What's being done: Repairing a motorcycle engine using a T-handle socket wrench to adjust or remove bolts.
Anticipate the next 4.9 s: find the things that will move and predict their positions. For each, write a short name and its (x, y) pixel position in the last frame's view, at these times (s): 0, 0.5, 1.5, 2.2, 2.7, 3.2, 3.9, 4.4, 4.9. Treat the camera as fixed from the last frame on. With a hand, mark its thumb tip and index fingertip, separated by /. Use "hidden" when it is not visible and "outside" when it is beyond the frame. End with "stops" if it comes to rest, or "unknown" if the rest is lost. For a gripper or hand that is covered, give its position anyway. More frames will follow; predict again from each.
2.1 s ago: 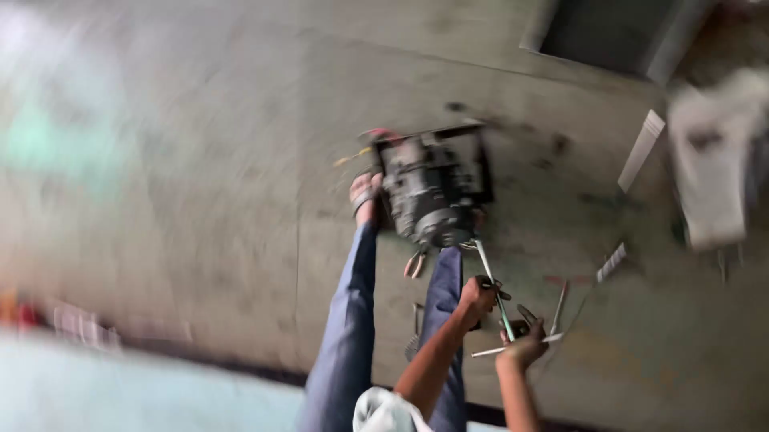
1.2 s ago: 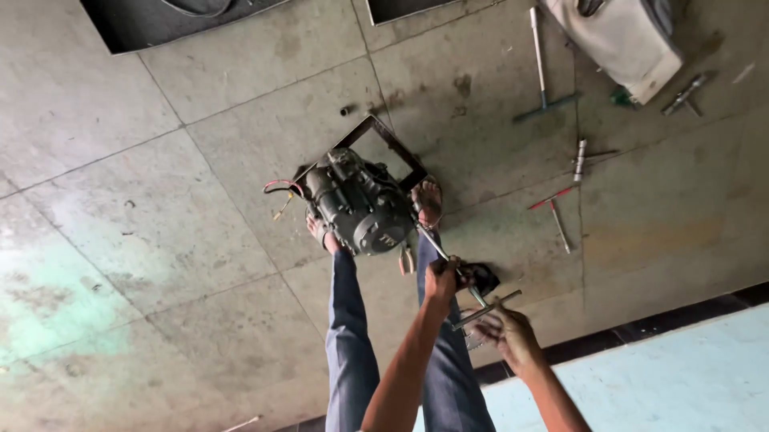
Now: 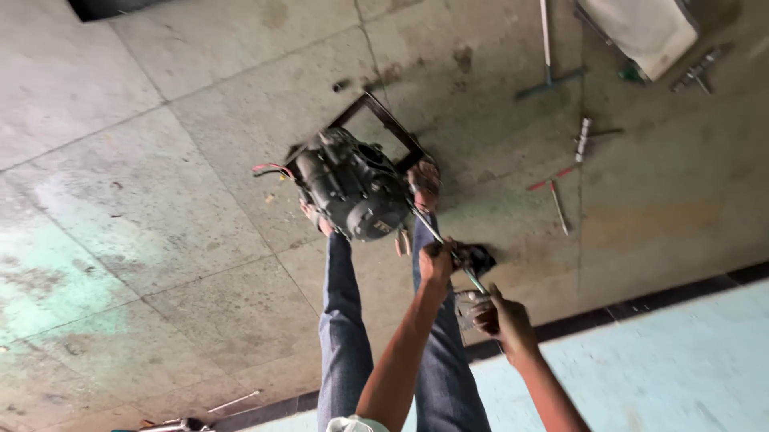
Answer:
long steel T-handle socket wrench: (460, 262) (459, 261) (455, 252) (452, 234) (445, 234) (448, 235) (447, 236) (446, 232) (457, 238)
left hand: (448, 234)/(455, 243) (450, 236)/(456, 246) (447, 231)/(456, 240) (442, 214)/(448, 228) (431, 206)/(441, 222) (433, 210)/(445, 225) (432, 212)/(442, 229) (441, 220)/(454, 240) (445, 218)/(453, 245)
right hand: (496, 292)/(484, 302) (494, 293)/(484, 305) (497, 279)/(492, 281) (471, 259)/(459, 263) (489, 274)/(501, 253) (488, 284)/(512, 270) (485, 277)/(508, 263) (516, 286)/(513, 294) (482, 298)/(484, 290)

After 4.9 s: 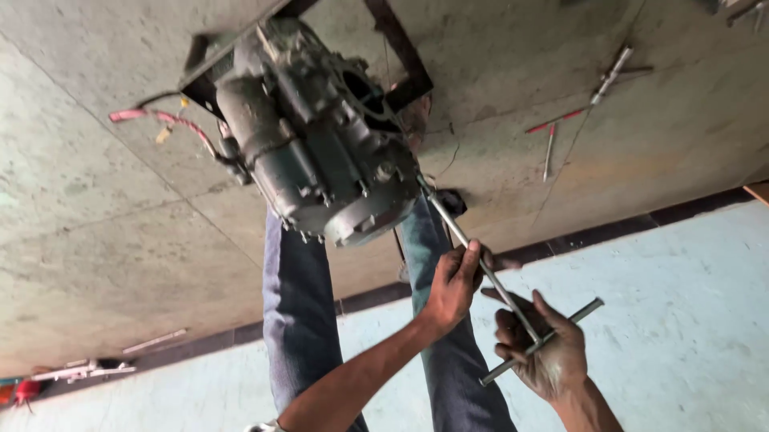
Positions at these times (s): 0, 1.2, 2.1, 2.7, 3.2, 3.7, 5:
long steel T-handle socket wrench: (483, 265) (486, 270) (492, 274) (497, 274) (489, 277) (503, 281) (479, 277)
left hand: (477, 246)/(481, 282) (471, 242)/(485, 269) (468, 230)/(482, 255) (477, 233)/(490, 254) (457, 230)/(470, 239) (455, 225)/(475, 246) (456, 237)/(476, 260)

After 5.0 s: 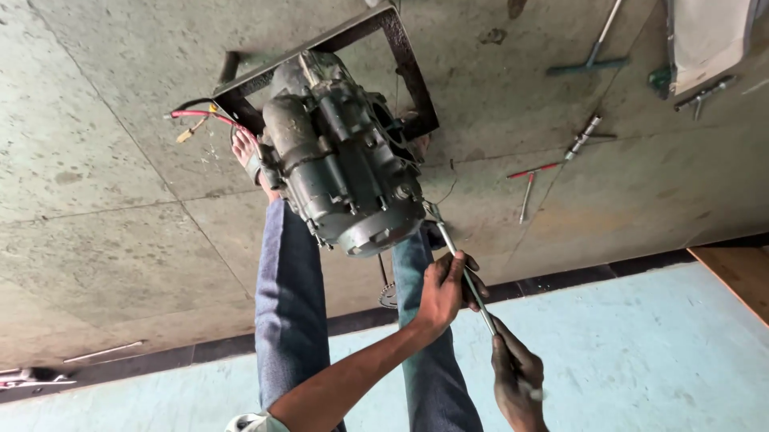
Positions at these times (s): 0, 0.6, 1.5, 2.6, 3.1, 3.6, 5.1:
long steel T-handle socket wrench: (473, 288) (469, 289) (473, 283) (476, 267) (478, 266) (478, 267) (469, 265)
left hand: (459, 250)/(473, 272) (451, 252)/(460, 274) (554, 354)/(533, 346) (496, 346)/(499, 276) (489, 338)/(495, 274) (493, 338)/(492, 277) (596, 338)/(555, 361)
right hand: (499, 339)/(492, 321) (485, 333)/(489, 300) (499, 327)/(486, 326) (496, 326)/(497, 289) (496, 327)/(497, 295) (498, 320)/(498, 291) (523, 309)/(511, 308)

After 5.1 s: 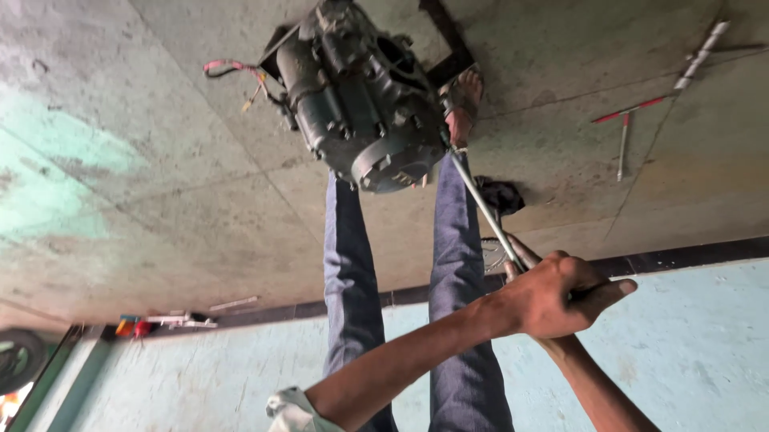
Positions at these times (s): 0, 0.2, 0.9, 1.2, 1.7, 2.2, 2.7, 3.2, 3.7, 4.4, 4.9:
long steel T-handle socket wrench: (494, 223) (492, 225) (422, 263) (416, 259) (423, 268) (423, 270) (413, 270) (422, 256) (393, 271) (388, 257) (381, 254)
left hand: (629, 292)/(584, 320) (624, 291)/(602, 306) (395, 214)/(393, 200) (392, 209)/(390, 194) (394, 207)/(391, 193) (398, 213)/(395, 198) (380, 204)/(384, 186) (379, 201)/(381, 182) (382, 308)/(369, 245) (371, 255)/(384, 233) (367, 249)/(380, 224)
right hand: (568, 274)/(552, 272) (569, 265)/(559, 272) (448, 321)/(444, 291) (435, 319)/(437, 287) (434, 311)/(436, 283) (436, 322)/(437, 295) (426, 325)/(426, 294) (446, 309)/(444, 279) (408, 322)/(421, 278) (420, 322)/(413, 291) (403, 327)/(396, 292)

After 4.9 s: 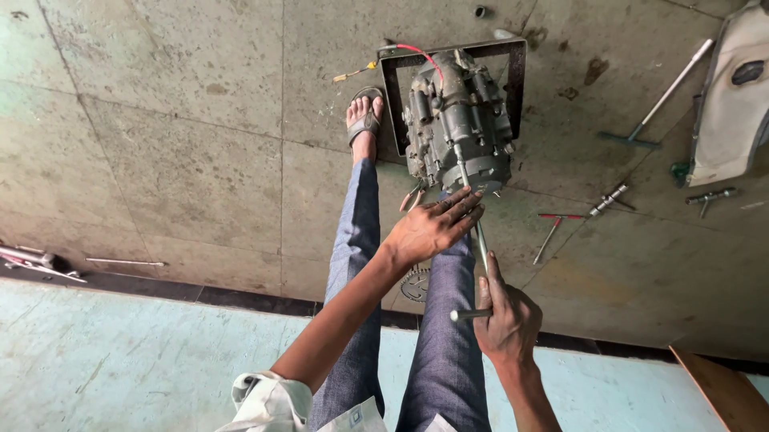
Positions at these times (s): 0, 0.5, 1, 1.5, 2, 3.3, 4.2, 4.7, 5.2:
long steel T-handle socket wrench: (478, 226) (474, 224) (474, 227) (471, 221) (472, 217) (469, 218) (494, 233) (496, 220) (497, 215)
left hand: (454, 223)/(479, 206) (448, 223)/(474, 205) (451, 224)/(474, 206) (534, 326)/(529, 298) (546, 300)/(524, 308) (556, 294)/(539, 283) (489, 205)/(456, 181) (493, 200)/(481, 178) (488, 204)/(480, 175)
right hand: (483, 281)/(491, 252) (482, 282)/(489, 253) (476, 276)/(485, 245) (468, 292)/(485, 267) (471, 285)/(481, 264) (471, 276)/(472, 267) (500, 280)/(505, 260) (505, 275)/(510, 253) (491, 272)/(511, 227)

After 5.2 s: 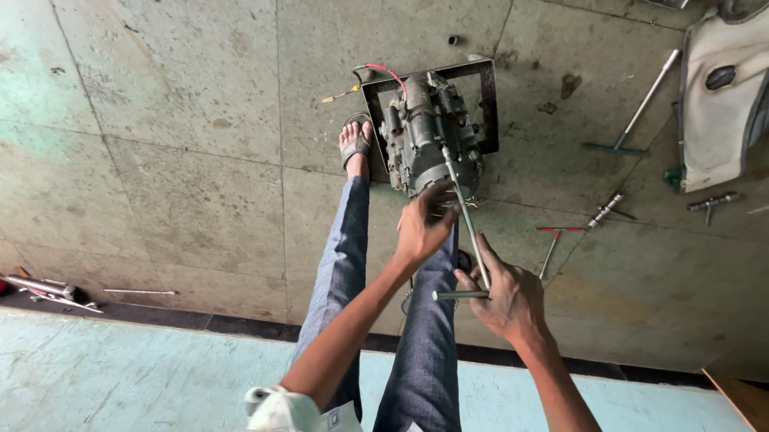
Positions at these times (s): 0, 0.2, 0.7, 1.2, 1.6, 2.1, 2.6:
left hand: (456, 207)/(449, 181) (457, 277)/(466, 217) (455, 271)/(458, 301) (471, 261)/(464, 294) (473, 263)/(466, 292) (495, 308)/(479, 219) (496, 291)/(486, 229)
right hand: (462, 271)/(481, 228) (465, 270)/(480, 242) (479, 299)/(478, 230) (473, 296)/(469, 229) (464, 292)/(463, 239) (464, 284)/(478, 255) (478, 274)/(480, 255)

